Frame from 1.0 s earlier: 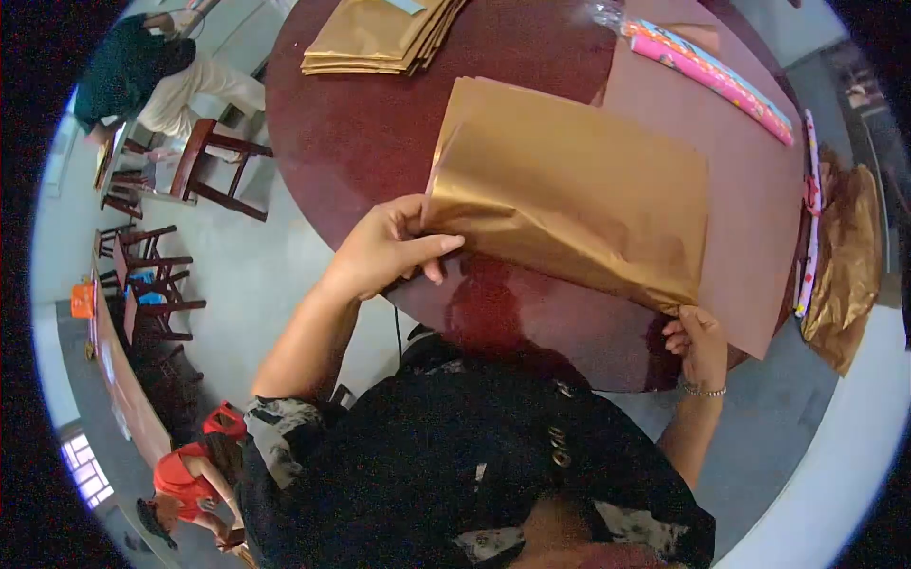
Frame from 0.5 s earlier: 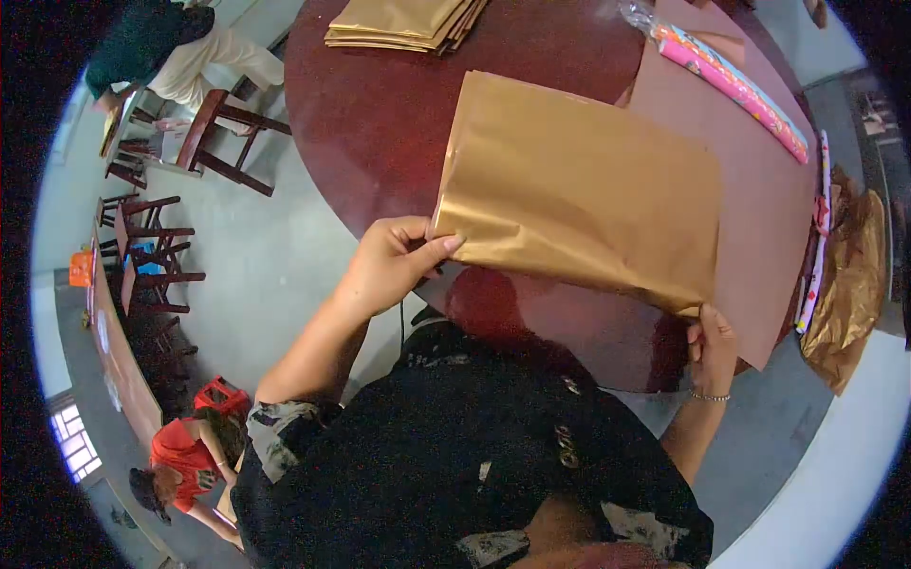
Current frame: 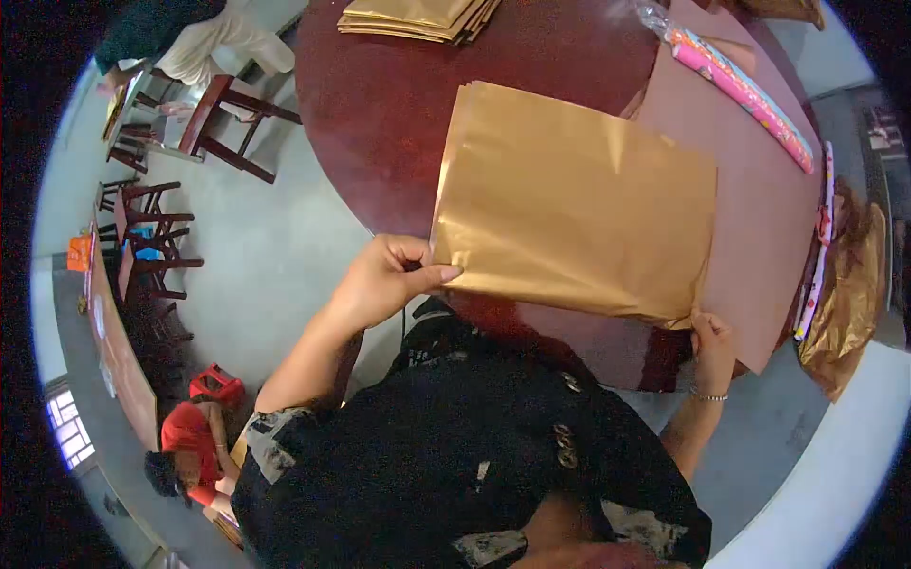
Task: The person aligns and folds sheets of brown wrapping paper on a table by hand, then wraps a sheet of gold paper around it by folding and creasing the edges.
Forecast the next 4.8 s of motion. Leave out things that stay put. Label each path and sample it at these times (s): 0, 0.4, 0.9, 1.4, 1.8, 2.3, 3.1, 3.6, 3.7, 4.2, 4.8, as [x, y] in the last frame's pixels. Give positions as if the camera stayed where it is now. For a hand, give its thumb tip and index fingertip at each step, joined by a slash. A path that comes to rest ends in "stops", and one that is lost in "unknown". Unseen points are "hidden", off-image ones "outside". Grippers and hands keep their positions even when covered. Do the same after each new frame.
folded gold wrapping paper: [581, 203] [576, 190] [575, 197] [568, 203] [568, 212] [574, 223] [603, 233] [611, 233] [613, 230] [596, 224] [600, 223]
left hand: [454, 267]/[446, 280] [446, 252]/[430, 264] [440, 250]/[434, 259] [437, 261]/[424, 283] [432, 274]/[418, 287] [435, 290]/[417, 285] [517, 287]/[549, 218] [544, 265]/[582, 223] [549, 265]/[579, 212] unknown
right hand: [695, 312]/[690, 325] [693, 304]/[694, 327] [688, 304]/[685, 323] [690, 303]/[686, 323] [686, 309]/[682, 329] [687, 318]/[683, 336] [692, 316]/[686, 333] [696, 316]/[689, 341] [695, 317]/[690, 342] [699, 311]/[704, 313] [688, 214]/[718, 176]

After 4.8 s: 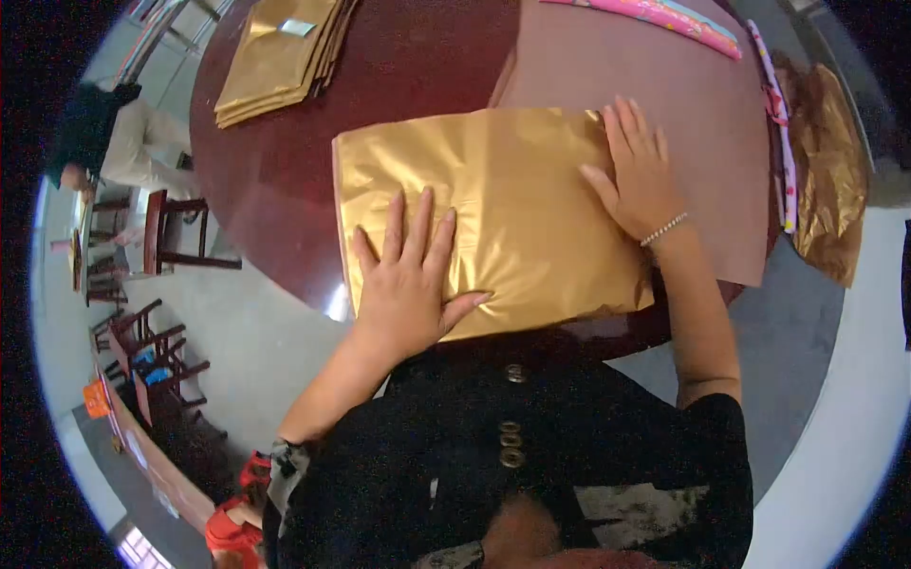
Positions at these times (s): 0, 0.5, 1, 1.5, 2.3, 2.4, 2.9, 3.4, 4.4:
folded gold wrapping paper: [491, 222] [485, 225] [491, 213] [446, 235] [476, 242] [488, 240] [511, 227] [479, 198] [428, 200]
left hand: [480, 297]/[447, 217] [461, 296]/[416, 216] [301, 288]/[293, 266] [335, 270]/[300, 235] [338, 265]/[320, 234] [341, 264]/[314, 229] [586, 386]/[635, 311] [505, 344]/[455, 274] [463, 368]/[451, 249]
right hand: [595, 167]/[614, 112] [562, 201]/[563, 143] [640, 209]/[652, 187] [607, 231]/[629, 189] [636, 226]/[635, 210] [636, 223]/[628, 216] [634, 212]/[619, 201] [586, 222]/[575, 205] [588, 214]/[570, 204]

